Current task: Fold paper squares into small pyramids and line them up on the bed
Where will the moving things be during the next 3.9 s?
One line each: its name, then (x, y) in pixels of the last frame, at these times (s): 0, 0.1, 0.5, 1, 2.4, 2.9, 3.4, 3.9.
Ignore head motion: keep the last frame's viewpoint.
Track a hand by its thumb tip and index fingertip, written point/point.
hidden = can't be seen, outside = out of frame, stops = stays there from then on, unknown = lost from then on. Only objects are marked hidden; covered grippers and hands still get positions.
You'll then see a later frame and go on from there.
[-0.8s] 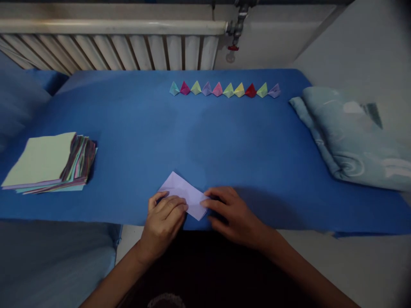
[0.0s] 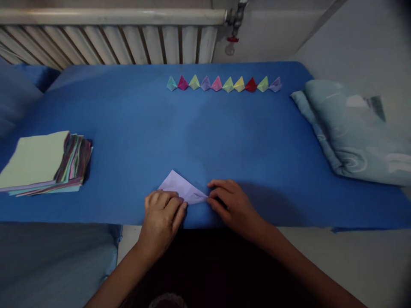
lavender folded paper: (180, 190) (181, 190) (180, 190) (181, 190) (182, 191) (197, 216) (202, 204) (203, 200)
left hand: (183, 203)/(183, 204) (183, 203)/(181, 204) (183, 201)/(179, 204) (179, 202)/(179, 197) (190, 211)/(190, 203) (181, 213)/(182, 211) (191, 206)/(200, 205) (197, 216)/(201, 208)
right hand: (210, 198)/(209, 200) (210, 197)/(209, 200) (209, 196)/(210, 199) (215, 195)/(216, 199) (211, 206)/(202, 199) (200, 211)/(187, 190) (197, 191)/(189, 180) (223, 201)/(214, 198)

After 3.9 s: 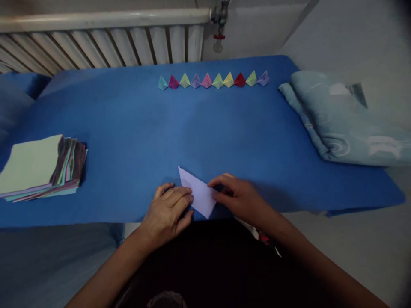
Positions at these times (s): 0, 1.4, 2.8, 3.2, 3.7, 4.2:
lavender folded paper: (198, 192) (195, 185) (194, 186) (192, 191) (192, 191) (199, 140)
left hand: (192, 208)/(195, 200) (191, 196)/(190, 198) (188, 208)/(194, 197) (186, 195)/(179, 179) (192, 201)/(185, 202) (193, 144)/(193, 148)
right hand: (217, 192)/(208, 190) (218, 188)/(218, 193) (204, 192)/(199, 176) (207, 192)/(197, 175) (206, 192)/(196, 185) (234, 126)/(226, 126)

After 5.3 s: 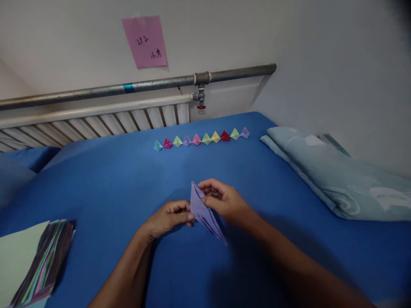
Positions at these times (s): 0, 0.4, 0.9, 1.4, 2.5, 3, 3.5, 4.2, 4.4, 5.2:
lavender folded paper: (205, 212) (199, 203) (193, 203) (191, 208) (185, 203) (186, 212) (190, 248) (193, 267) stops
left hand: (196, 215)/(194, 219) (193, 204)/(192, 203) (195, 204)/(187, 189) (186, 204)/(185, 194) (183, 198)/(175, 186) (187, 200)/(186, 205) (189, 242)/(186, 235) (185, 274)/(198, 264) (181, 290)/(192, 275) (178, 272)/(180, 268)
right hand: (202, 200)/(196, 190) (197, 203)/(197, 201) (197, 199)/(192, 199) (198, 198)/(189, 197) (201, 189)/(195, 182) (191, 201)/(188, 194) (195, 238)/(188, 223) (204, 263)/(198, 268) (206, 281)/(200, 272) (205, 262)/(202, 264)

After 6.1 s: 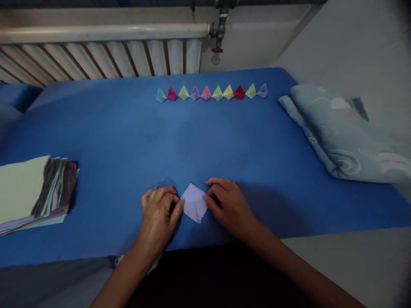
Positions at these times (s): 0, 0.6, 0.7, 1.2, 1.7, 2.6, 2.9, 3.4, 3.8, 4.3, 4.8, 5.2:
left hand: (181, 199)/(179, 203) (180, 200)/(180, 194) (179, 199)/(184, 191) (183, 214)/(194, 206) (185, 212)/(192, 207) (186, 209)/(190, 206) (184, 213)/(189, 204) (182, 204)/(183, 202) (183, 200)/(181, 201) (184, 197)/(180, 201) (182, 196)/(178, 198) (180, 203)/(191, 197)
right hand: (207, 193)/(208, 199) (209, 195)/(209, 197) (211, 194)/(208, 197) (206, 206)/(197, 205) (200, 210)/(196, 205) (197, 208)/(194, 206) (195, 203)/(193, 204) (192, 201)/(193, 202) (191, 197)/(193, 200) (192, 197)/(195, 199) (192, 196)/(186, 192) (193, 197)/(189, 187)

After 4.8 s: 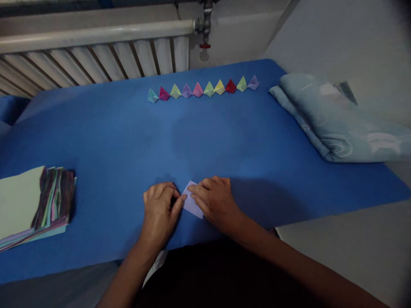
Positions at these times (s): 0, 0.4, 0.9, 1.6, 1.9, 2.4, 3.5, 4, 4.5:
lavender folded paper: (193, 198) (195, 199) (195, 200) (194, 199) (191, 179) (201, 189) (197, 202) (197, 196) (197, 196)
left hand: (183, 194)/(179, 197) (181, 200)/(192, 194) (185, 207)/(190, 203) (184, 194)/(183, 192) (189, 186)/(178, 190) (200, 198)/(196, 193) (187, 212)/(194, 204) (187, 199)/(185, 199) (187, 195)/(182, 198)
right hand: (193, 193)/(187, 189) (194, 194)/(189, 184) (193, 194)/(188, 185) (215, 187)/(207, 181) (217, 187)/(211, 177) (204, 192)/(202, 194) (213, 208)/(206, 208) (211, 201)/(210, 205) (211, 197)/(213, 204)

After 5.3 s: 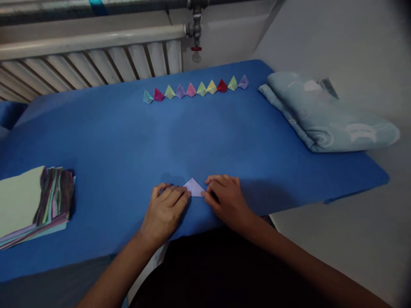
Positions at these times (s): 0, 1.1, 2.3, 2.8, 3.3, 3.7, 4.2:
left hand: (183, 199)/(194, 193) (182, 205)/(191, 193) (179, 204)/(192, 194) (180, 204)/(192, 193) (180, 204)/(190, 193) (180, 204)/(191, 192) (174, 208)/(186, 194)
right hand: (205, 189)/(207, 195) (193, 205)/(188, 189) (195, 192)/(194, 179) (195, 195)/(192, 184) (194, 194)/(190, 185) (198, 189)/(193, 175) (198, 213)/(191, 192)

